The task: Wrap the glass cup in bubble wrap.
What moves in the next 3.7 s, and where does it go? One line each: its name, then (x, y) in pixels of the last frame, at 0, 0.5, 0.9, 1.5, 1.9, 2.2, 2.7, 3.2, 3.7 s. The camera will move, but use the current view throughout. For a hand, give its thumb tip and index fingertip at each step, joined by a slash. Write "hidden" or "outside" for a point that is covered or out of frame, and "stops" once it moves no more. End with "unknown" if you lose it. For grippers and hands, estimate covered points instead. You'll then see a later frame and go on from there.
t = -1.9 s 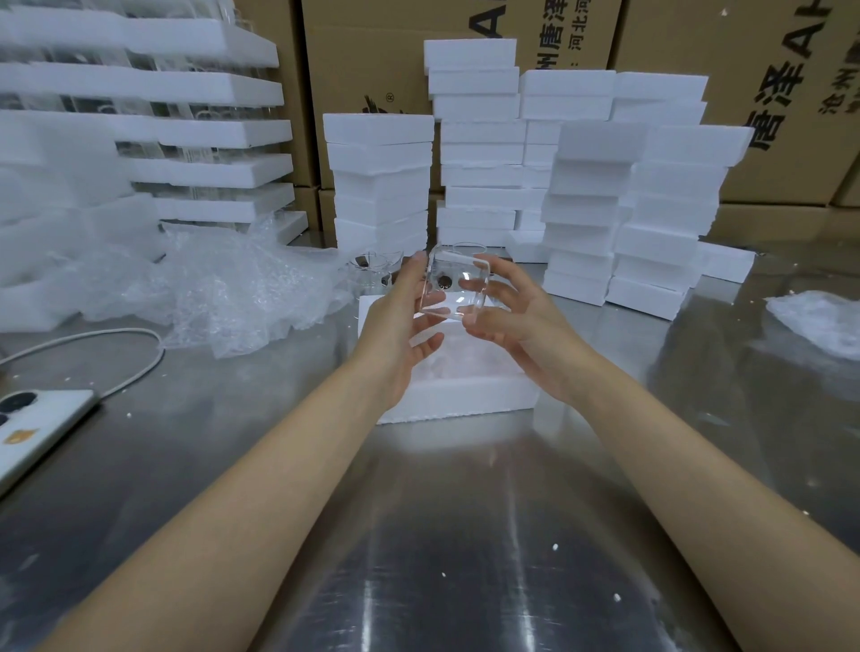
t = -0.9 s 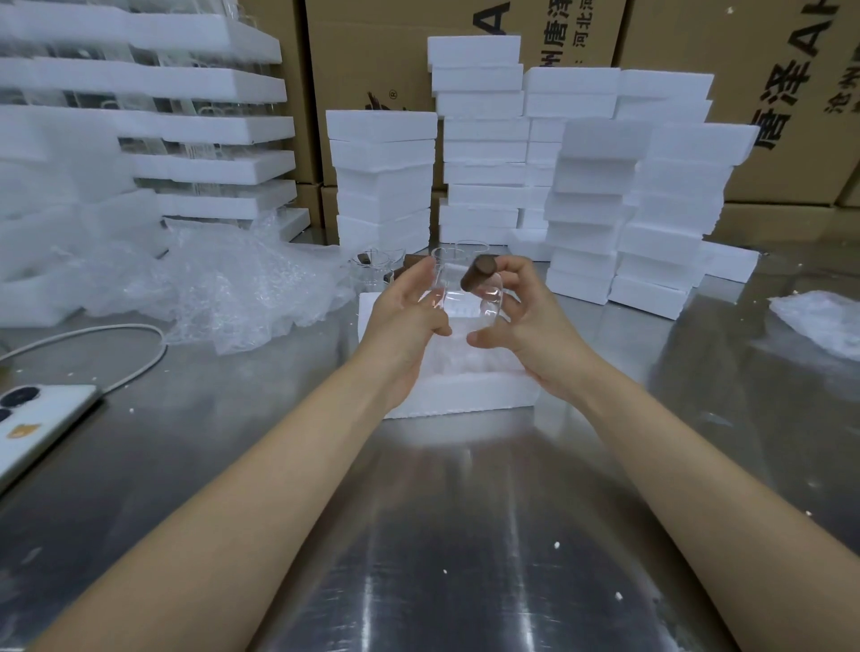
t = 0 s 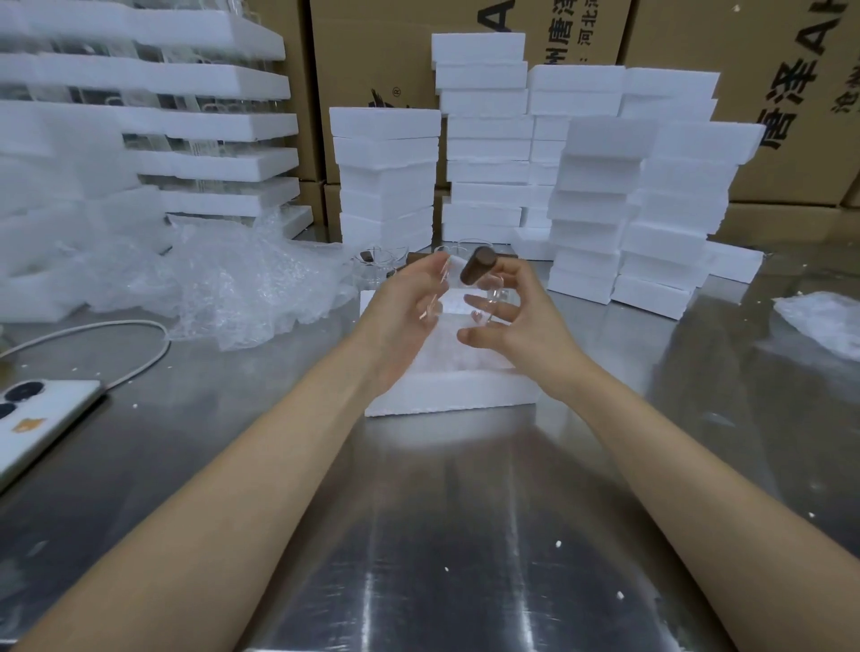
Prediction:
glass cup with wooden handle: (465, 286) (468, 260) (470, 268) (483, 263) (471, 251) (446, 300) (451, 292) (456, 282) (449, 281)
bubble wrap bag: hidden (253, 289) (307, 231) (328, 246) (389, 238) (416, 315) (418, 315) (399, 218) (413, 197)
left hand: (442, 293)/(457, 260) (288, 329)/(255, 296) (302, 217)/(310, 228) (310, 234)/(297, 247) (370, 232)/(377, 229) (400, 260)/(415, 260) (396, 267)/(422, 272) (441, 255)/(450, 249) (441, 256)/(455, 262)
right hand: (456, 333)/(478, 268) (457, 283)/(472, 260) (461, 287)/(479, 261) (475, 283)/(489, 276) (489, 251)/(510, 236) (475, 297)/(481, 273) (478, 286)/(476, 282) (479, 285)/(475, 295) (447, 291)/(436, 284)

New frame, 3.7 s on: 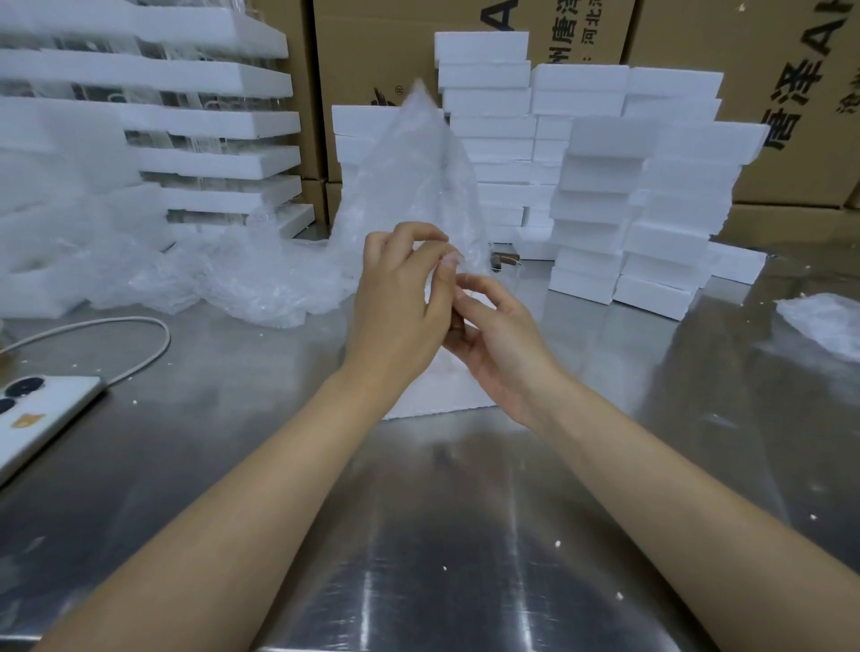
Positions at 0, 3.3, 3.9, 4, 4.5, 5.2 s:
glass cup with wooden handle: (450, 280) (425, 260) (442, 270) (445, 277) (467, 278) (451, 270)
bubble wrap bag: (414, 195) (468, 269) (490, 254) (483, 253) (500, 262) (464, 263)
left hand: (442, 254)/(456, 261) (442, 260)/(412, 237) (482, 291)/(463, 260) (489, 296)/(472, 263) (504, 311)/(493, 270) (485, 288)/(447, 258)
right hand: (448, 290)/(437, 282) (517, 269)/(512, 246) (512, 262)/(516, 252) (495, 259)/(471, 267) (498, 285)/(517, 250) (491, 284)/(472, 281)

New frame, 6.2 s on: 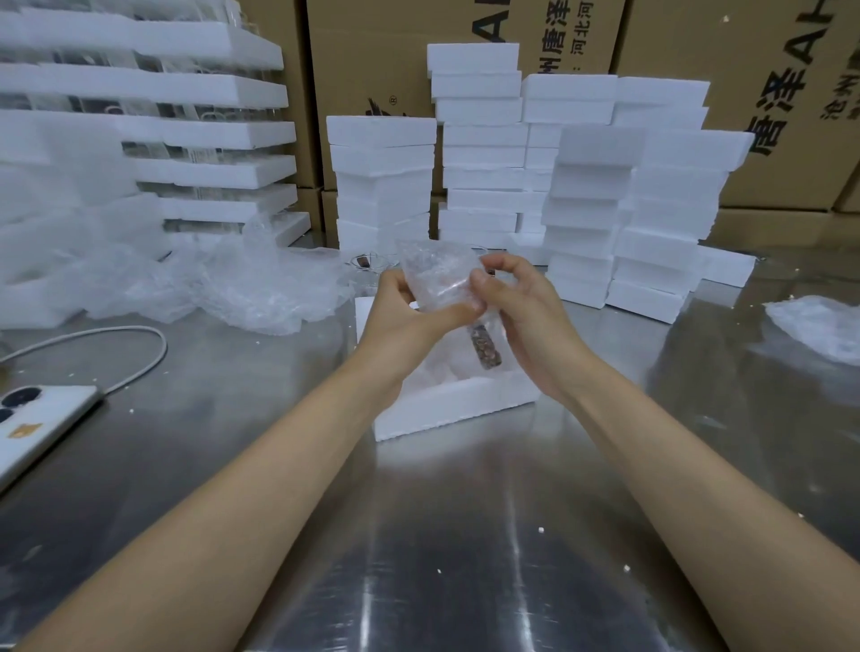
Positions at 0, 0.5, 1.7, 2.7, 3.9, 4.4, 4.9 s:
glass cup with wooden handle: (443, 282) (428, 268) (446, 283) (434, 297) (448, 311) (442, 316) (450, 289)
bubble wrap bag: (447, 285) (436, 266) (449, 279) (441, 294) (455, 307) (448, 312) (453, 286)
left hand: (483, 300)/(433, 271) (464, 275)/(450, 243) (433, 278)/(418, 251) (425, 277)/(433, 278) (426, 307)/(447, 294) (420, 314)/(439, 313) (446, 282)/(425, 245)
right hand: (465, 274)/(474, 263) (499, 247)/(483, 254) (458, 279)/(446, 285) (427, 317)/(420, 305) (431, 329)/(425, 312) (434, 335)/(414, 314) (457, 294)/(448, 291)

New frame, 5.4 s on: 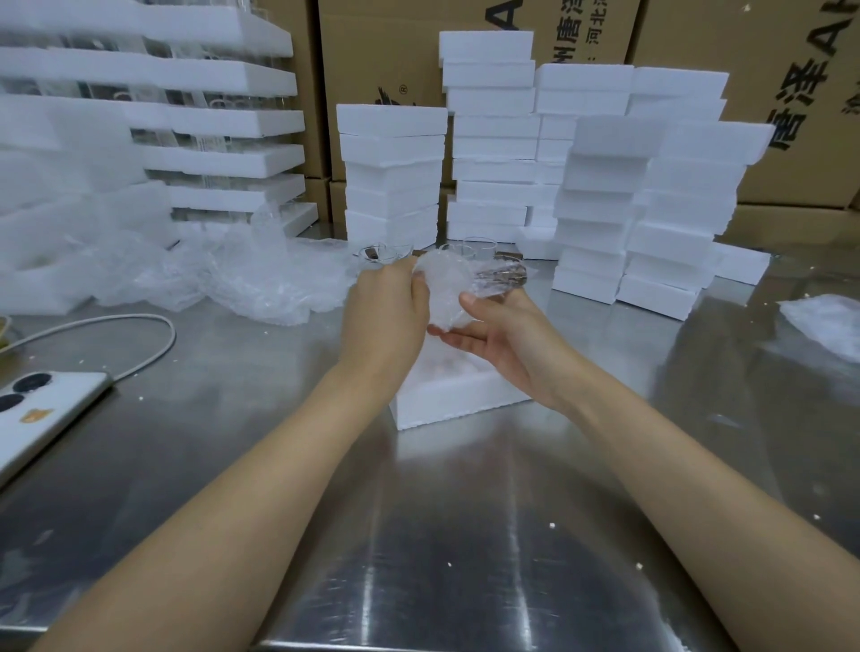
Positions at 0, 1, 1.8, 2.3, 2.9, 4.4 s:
glass cup with wooden handle: (449, 285) (432, 280) (433, 287) (438, 290) (419, 298) (428, 338)
bubble wrap bag: (453, 282) (437, 278) (437, 286) (438, 295) (423, 309) (423, 343)
left hand: (408, 264)/(413, 290) (450, 302)/(446, 270) (447, 315)/(453, 281) (418, 277)/(431, 281) (414, 290)/(407, 291) (409, 328)/(390, 324)
right hand: (454, 293)/(444, 282) (453, 292)/(450, 283) (473, 271)/(457, 279) (467, 272)/(451, 282) (511, 321)/(484, 323) (470, 311)/(479, 331)

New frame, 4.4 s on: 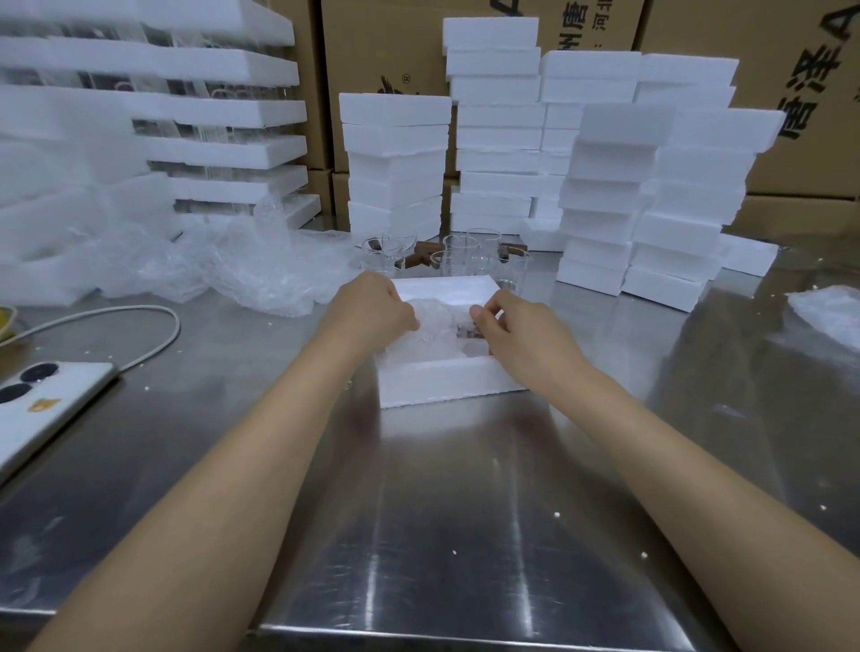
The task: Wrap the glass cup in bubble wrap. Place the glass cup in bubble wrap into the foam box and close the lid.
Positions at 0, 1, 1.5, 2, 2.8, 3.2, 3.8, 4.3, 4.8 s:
glass cup with wooden handle: (433, 329) (452, 323) (446, 324) (446, 324) hidden hidden hidden hidden hidden
bubble wrap bag: (427, 333) (455, 320) (439, 322) (439, 322) hidden hidden hidden hidden hidden
white foam box base: (450, 356) (481, 356) (473, 363) (473, 363) (473, 363) (473, 363) (472, 375) (488, 381) (487, 372)
white foam box lid: (625, 125) (625, 125) (605, 118) (518, 173) (477, 312) (476, 315) (476, 317) (497, 324) (497, 317)
left hand: (414, 319)/(394, 315) (466, 300)/(451, 316) (423, 237)/(452, 276) (334, 223)/(375, 237) (404, 249)/(402, 286) (405, 266)/(398, 298) (404, 270)/(389, 310) (436, 299)/(426, 317) (438, 294)/(430, 338)
right hand: (475, 302)/(484, 322) (613, 249)/(626, 200) (618, 148)/(621, 92) (586, 204)/(583, 201) (534, 280)/(522, 264) (519, 316)/(512, 259) (522, 313)/(499, 277) (540, 362)/(516, 284) (543, 373)/(523, 279)

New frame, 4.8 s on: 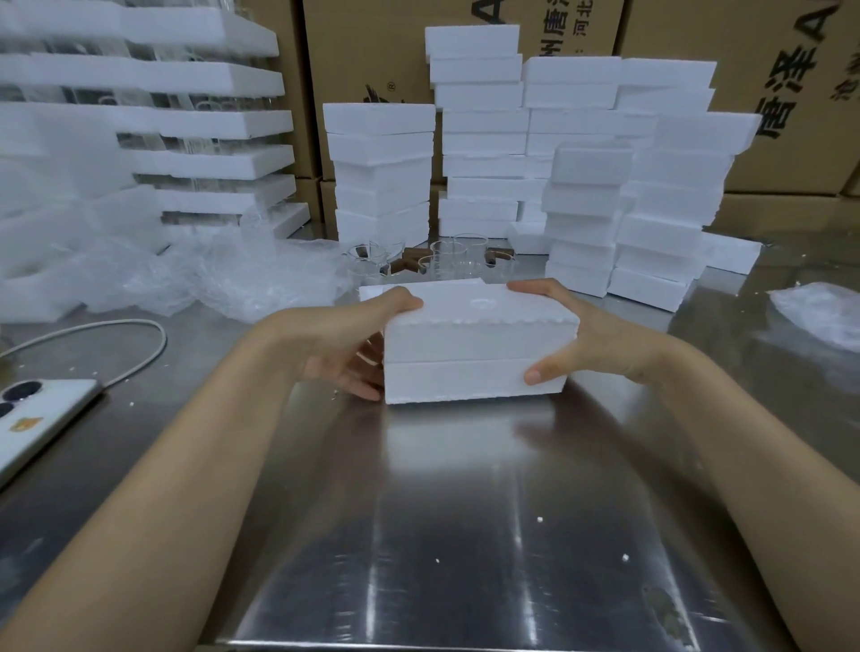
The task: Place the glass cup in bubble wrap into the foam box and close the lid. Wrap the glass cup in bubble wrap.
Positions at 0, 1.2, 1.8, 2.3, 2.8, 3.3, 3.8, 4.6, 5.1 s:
white foam box base: (473, 378) hidden hidden (461, 237) (443, 236) stops
white foam box lid: (478, 324) hidden hidden (461, 216) (444, 214) stops
white foam tray: (419, 286) (419, 286) (419, 286) (419, 286) (458, 304) (465, 335) (449, 360) (431, 337) (426, 338)
white foam tray: (593, 165) (593, 165) (593, 165) (593, 165) (593, 165) (585, 161) (554, 80) (500, 305) (497, 322)
right hand: (526, 378)/(505, 285) (511, 253)/(495, 245) (506, 248)/(494, 244) (508, 249)/(495, 244) (526, 281)/(517, 263) (555, 168)/(586, 134) (575, 99)/(609, 109) (560, 270)/(554, 306) (494, 302)/(493, 322)

